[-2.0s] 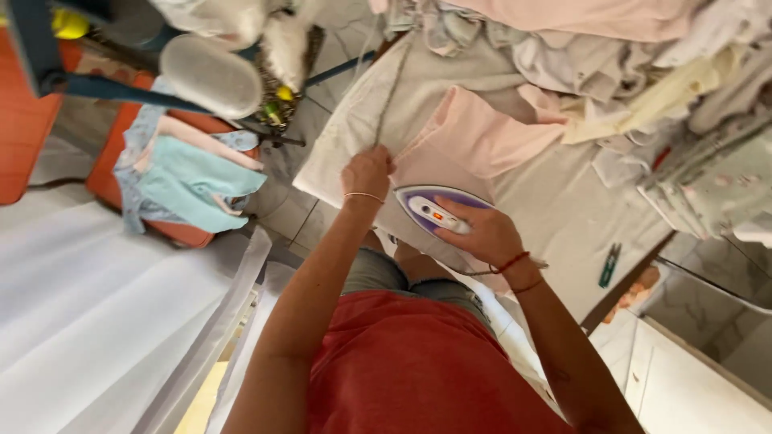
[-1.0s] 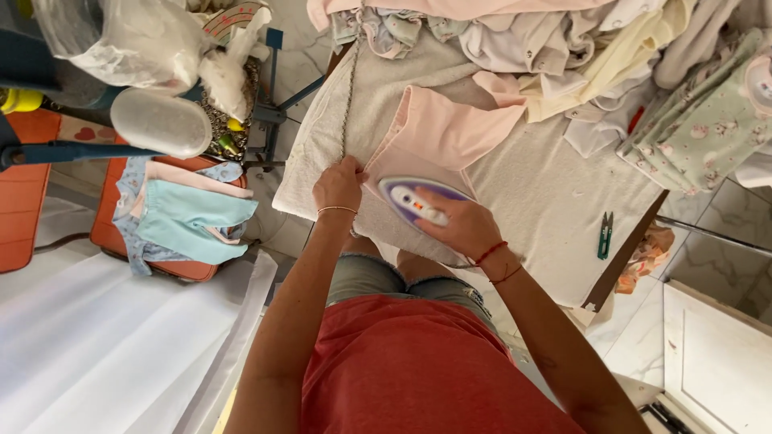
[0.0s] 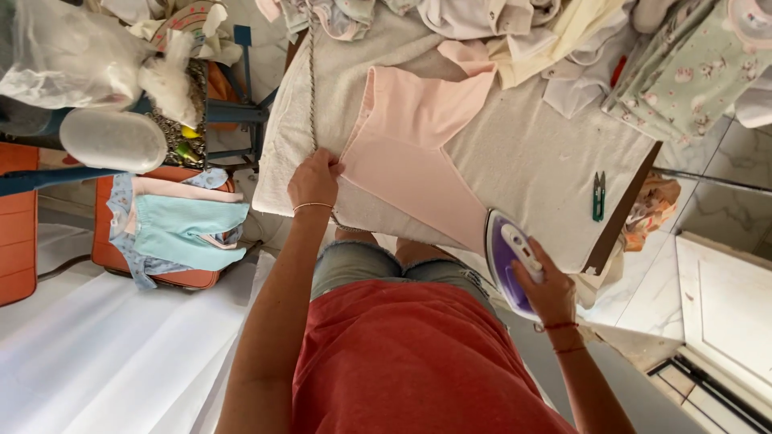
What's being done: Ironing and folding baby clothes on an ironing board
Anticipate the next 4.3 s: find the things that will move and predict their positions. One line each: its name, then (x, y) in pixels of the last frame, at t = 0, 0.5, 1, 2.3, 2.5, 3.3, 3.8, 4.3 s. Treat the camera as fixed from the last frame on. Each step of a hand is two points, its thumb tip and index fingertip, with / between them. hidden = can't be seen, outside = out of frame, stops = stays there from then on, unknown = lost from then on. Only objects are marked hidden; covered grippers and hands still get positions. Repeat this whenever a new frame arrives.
purple and white steam iron: (515, 259) (494, 227) (487, 214) (575, 195) (575, 195) (575, 195) (575, 195) (566, 196)
left hand: (343, 167)/(333, 167) (345, 166)/(337, 165) (370, 141)/(358, 121) (401, 93)/(392, 58) (428, 155)/(437, 139) (449, 162)/(449, 121) (484, 215)/(493, 171) (479, 212)/(492, 192)
right hand: (511, 267)/(526, 244) (490, 239)/(499, 215) (488, 225)/(492, 203) (502, 218)/(512, 202) (500, 222)/(515, 216) (501, 217)/(512, 213) (517, 238)/(541, 217) (560, 188)/(586, 169)

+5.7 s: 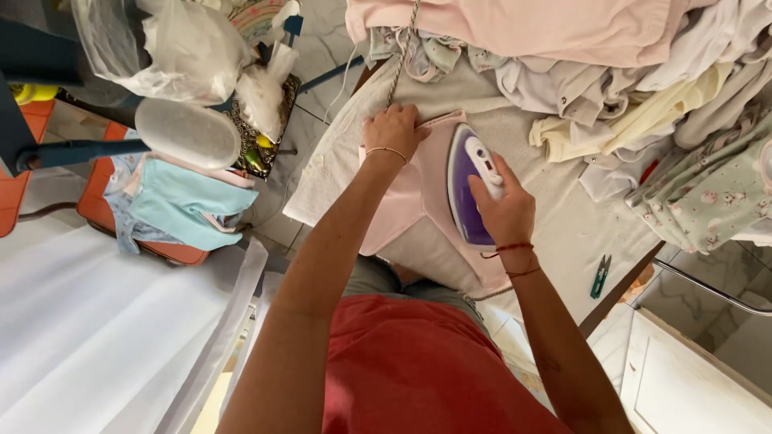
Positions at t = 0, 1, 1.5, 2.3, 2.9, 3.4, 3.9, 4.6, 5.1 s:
purple and white steam iron: (476, 183) (480, 183) (505, 272) (522, 287) (525, 285) (572, 241) (583, 240) stops
pale pink baby pants: (425, 187) (426, 183) (429, 181) (431, 183) (431, 181) (452, 200) (645, 330) (657, 258) (484, 196)
left hand: (427, 133)/(412, 123) (425, 131)/(412, 122) (424, 129)/(410, 119) (426, 129)/(411, 121) (428, 129)/(408, 122) (443, 189)/(443, 173) (715, 417)/outside (632, 348)/(656, 344) (437, 244)/(443, 233)
right hand: (471, 178)/(494, 155) (476, 175)/(500, 152) (499, 291)/(505, 263) (519, 301)/(524, 275) (525, 299)/(537, 277) (582, 238)/(617, 226) (632, 362)/(676, 310) (659, 375)/(671, 363) (470, 284)/(469, 276)

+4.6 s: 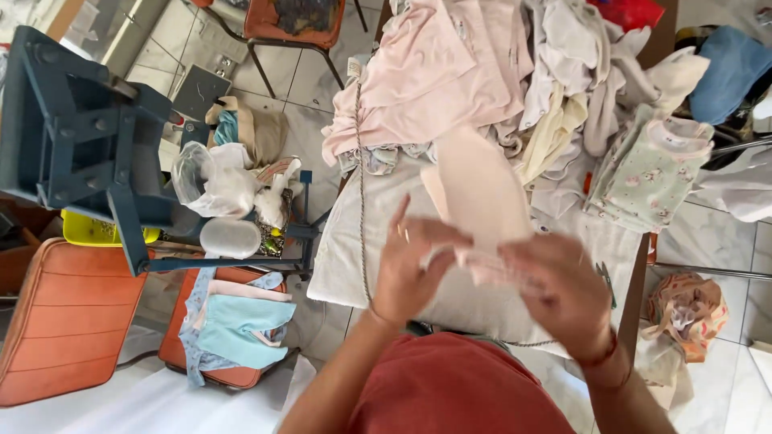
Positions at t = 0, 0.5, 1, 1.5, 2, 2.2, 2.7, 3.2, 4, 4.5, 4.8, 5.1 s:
pale pink baby pants: (478, 205) (453, 239) (453, 237) (453, 238) (454, 240) (454, 240) (458, 245) (458, 243) (412, 263) stops
left hand: (463, 250)/(466, 240) (424, 287)/(425, 277) (451, 293)/(438, 289) (454, 311)/(443, 301) (457, 316)/(450, 308) (456, 312)/(451, 309) (457, 322)/(454, 323) (446, 309)/(434, 298) (346, 253)/(333, 254) (348, 255)/(332, 252) (351, 258)/(330, 255) (360, 262)/(345, 242)
right hand: (518, 278)/(504, 258) (461, 313)/(457, 307) (468, 242)/(477, 228) (474, 243)/(473, 238) (477, 257)/(482, 247) (473, 257)/(478, 250) (478, 261)/(480, 257) (477, 256)/(484, 246) (476, 251)/(499, 228) (465, 278)/(460, 272) (487, 268)/(498, 257) (487, 261)/(483, 259)

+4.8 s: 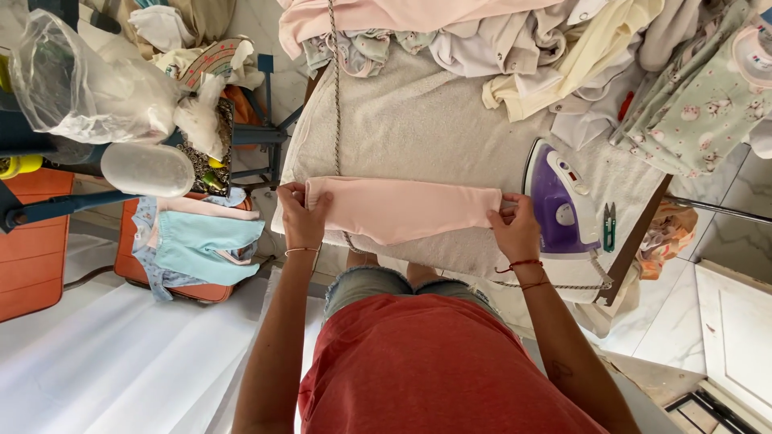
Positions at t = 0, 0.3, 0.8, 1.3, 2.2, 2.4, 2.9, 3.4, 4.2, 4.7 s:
pale pink baby pants: (403, 207) (400, 210) (401, 213) (398, 211) (399, 212) (399, 212) (391, 209) (388, 211) (394, 211) (444, 222)
left hand: (326, 194)/(300, 189) (338, 199)/(319, 176) (424, 226)/(413, 184) (438, 220)/(438, 184) (424, 212)/(410, 175) (372, 201)/(345, 169) (322, 231)/(299, 223) (316, 218)/(291, 210) (313, 209)/(305, 207) (474, 278)/(462, 235)
right hand: (491, 213)/(506, 200) (494, 209)/(490, 206) (486, 221)/(492, 194) (484, 200)/(484, 196) (447, 228)/(474, 188) (448, 226)/(477, 188) (374, 251)/(368, 240) (360, 259)/(352, 239) (340, 205)/(341, 203) (498, 204)/(469, 204)

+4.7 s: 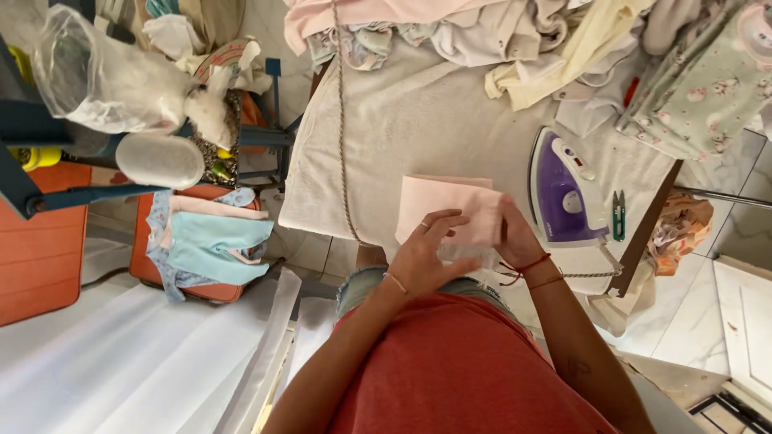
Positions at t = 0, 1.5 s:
pale pink baby pants: (449, 210) (588, 190)
left hand: (479, 262)/(466, 220) (389, 198)/(384, 183)
right hand: (502, 192)/(474, 193) (611, 182)/(643, 158)

